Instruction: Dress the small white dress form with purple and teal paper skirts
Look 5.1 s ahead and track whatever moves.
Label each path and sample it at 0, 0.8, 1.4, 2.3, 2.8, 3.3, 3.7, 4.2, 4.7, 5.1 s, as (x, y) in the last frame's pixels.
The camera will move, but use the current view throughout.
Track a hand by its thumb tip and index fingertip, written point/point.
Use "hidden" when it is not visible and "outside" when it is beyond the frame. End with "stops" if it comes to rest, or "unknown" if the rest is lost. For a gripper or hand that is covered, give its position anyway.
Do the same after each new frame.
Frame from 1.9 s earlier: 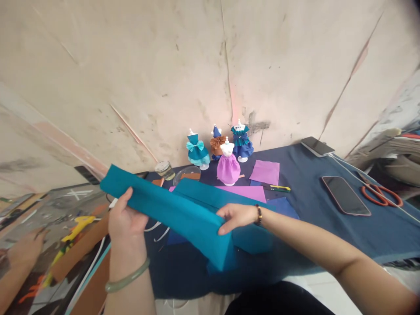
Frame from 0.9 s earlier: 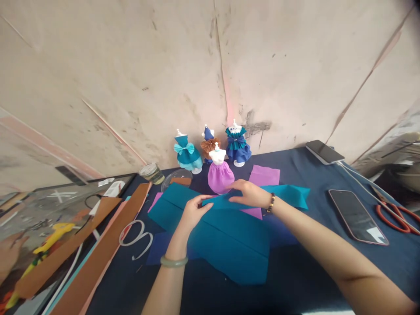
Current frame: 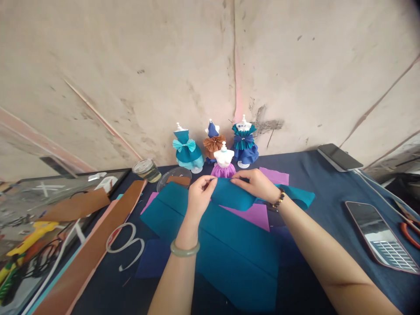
long teal paper strip: (249, 199) (248, 198) (258, 221) (262, 231) stops
white dress form with purple skirt: (224, 166) (224, 166) (225, 175) (226, 174) (225, 174) (225, 173) (227, 175) (234, 175) (228, 176) (220, 176)
left hand: (217, 180)/(217, 180) (217, 179)/(216, 182) (213, 177)/(209, 174) (218, 179)/(211, 166) (220, 180)/(220, 170) (221, 180)/(221, 172) (222, 182)/(215, 167) (229, 185)/(227, 175) (224, 184)/(224, 174) (219, 182)/(218, 172)
right hand: (232, 181)/(230, 184) (231, 182)/(230, 185) (238, 215)/(243, 214) (224, 181)/(222, 170) (224, 179)/(222, 172) (224, 182)/(221, 172) (225, 183)/(223, 171) (227, 187)/(223, 170) (227, 186)/(225, 173) (223, 180)/(218, 175)

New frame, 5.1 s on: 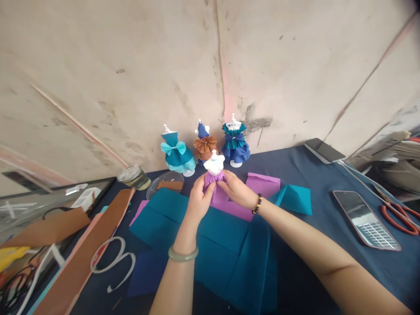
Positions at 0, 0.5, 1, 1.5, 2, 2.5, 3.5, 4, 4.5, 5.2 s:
white dress form with purple skirt: (214, 177) (185, 174) (92, 189) (53, 207) (60, 204) (67, 200) (62, 195) (22, 208) (42, 215) (219, 186)
small purple paper square: (264, 185) (264, 185) (253, 190) (263, 193) (258, 182) (252, 208) stops
white tape roll: (109, 255) (109, 255) (109, 255) (109, 255) (109, 255) (109, 255) (109, 255) (158, 223) (212, 190) (249, 219)
thin white pen-like tool: hidden (236, 165) (254, 173) (269, 179) (269, 162) (261, 185) (269, 183) stops
left hand: (213, 183)/(211, 173) (185, 177)/(183, 170) (102, 196)/(98, 186) (66, 215)/(57, 205) unknown
right hand: (217, 180)/(211, 176) (227, 168)/(223, 159) (259, 194)/(250, 182) (269, 182)/(263, 181) (265, 171)/(261, 165) (265, 190)/(263, 189) unknown

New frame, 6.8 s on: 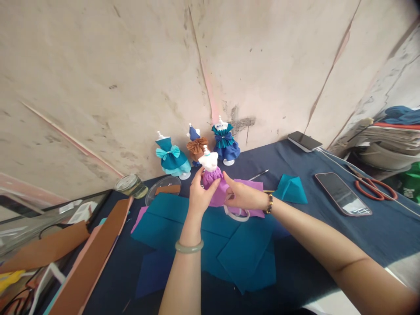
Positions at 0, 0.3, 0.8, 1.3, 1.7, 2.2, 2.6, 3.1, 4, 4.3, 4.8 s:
white dress form with purple skirt: (212, 178) (212, 177) (216, 176) (214, 175) (213, 177) (215, 176) (216, 170) stops
white tape roll: (237, 211) (235, 213) (241, 206) (234, 210) (234, 212) (237, 207) (240, 206) (240, 191) (229, 190) (236, 198) (228, 210)
left hand: (218, 180)/(207, 167) (222, 185)/(210, 167) (220, 185)/(200, 163) (223, 187)/(202, 165) (228, 189)/(201, 167) (219, 187)/(200, 167) (203, 179)/(191, 169) (251, 203)/(237, 181) (233, 201)/(232, 193) (238, 199)/(234, 190) (236, 195)/(231, 201)
right hand: (227, 203)/(218, 173) (225, 204)/(215, 175) (234, 197)/(228, 164) (229, 205)/(221, 175) (227, 209)/(216, 181) (232, 203)/(223, 173) (238, 195)/(230, 167) (246, 174)/(244, 145) (246, 169)/(243, 166) (242, 177)/(239, 171) (236, 184)/(230, 175)

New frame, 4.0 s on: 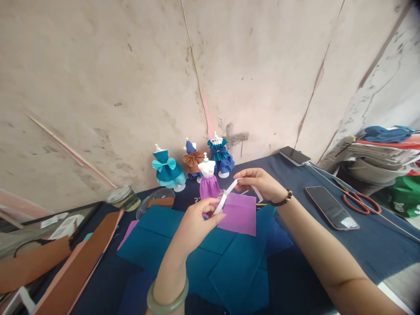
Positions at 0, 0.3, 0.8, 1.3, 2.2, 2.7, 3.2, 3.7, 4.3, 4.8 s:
white tape roll: (221, 203) (228, 210) (220, 224) (227, 226) (226, 231) (213, 232) (218, 217) (222, 226) (227, 223) (231, 221)
left hand: (225, 214)/(225, 206) (230, 212)/(226, 202) (228, 208)/(223, 213) (228, 204)/(228, 213) (228, 207)/(229, 213) (221, 210)/(222, 218) (219, 211)/(214, 216) (221, 207)/(221, 219) (218, 207)/(221, 218) (221, 205)/(221, 213)
right hand: (237, 182)/(235, 179) (233, 190)/(231, 184) (227, 196)/(222, 188) (226, 194)/(221, 187) (226, 192)/(221, 189) (229, 209)/(220, 201) (229, 210)/(226, 211) (225, 212)/(223, 214) (226, 209)/(226, 212) (225, 209)/(223, 212)

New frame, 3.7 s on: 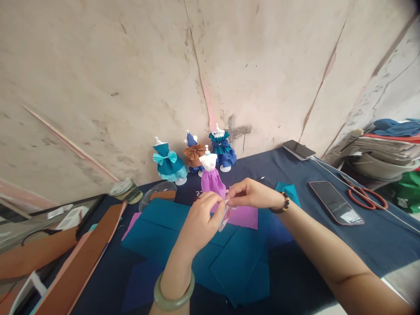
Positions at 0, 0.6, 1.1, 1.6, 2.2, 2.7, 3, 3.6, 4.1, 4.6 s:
white dress form with purple skirt: (211, 177) (211, 177) (211, 177) (211, 177) (211, 177) (217, 174) (209, 180) (206, 186) (173, 214) (166, 229)
white tape roll: (224, 220) (229, 217) (233, 215) (231, 213) (226, 209) (243, 250) (243, 267) outside outside outside
left hand: (223, 201)/(222, 213) (220, 201)/(222, 211) (223, 199)/(223, 206) (218, 197)/(222, 205) (215, 192)/(215, 200) (240, 226)/(236, 234) (242, 243)/(237, 250) (246, 298)/(238, 304) outside outside
right hand: (227, 206)/(225, 208) (228, 204)/(228, 206) (227, 204)/(224, 206) (228, 204)/(223, 207) (228, 208)/(229, 210) (213, 179)/(213, 168) (205, 184)/(210, 175) (199, 196)/(205, 181) (166, 225)/(172, 206) (165, 244)/(166, 212)

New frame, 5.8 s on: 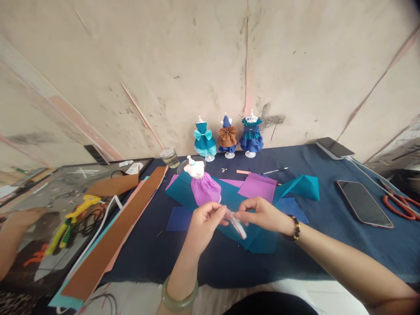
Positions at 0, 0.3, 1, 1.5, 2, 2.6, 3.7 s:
white tape roll: (238, 227) (239, 226) (244, 229) (247, 223) (255, 233) (240, 234) (244, 190)
left hand: (227, 207)/(227, 214) (227, 204)/(226, 212) (239, 208)/(237, 217) (242, 206)/(240, 214) (244, 210)/(243, 220) (239, 212)/(239, 222) (211, 206)/(214, 205)
right hand: (233, 215)/(243, 224) (246, 223)/(253, 231) (249, 216)/(251, 222) (263, 220)/(263, 230) (251, 232)/(250, 235) (241, 236)/(235, 233) (236, 199)/(238, 198)

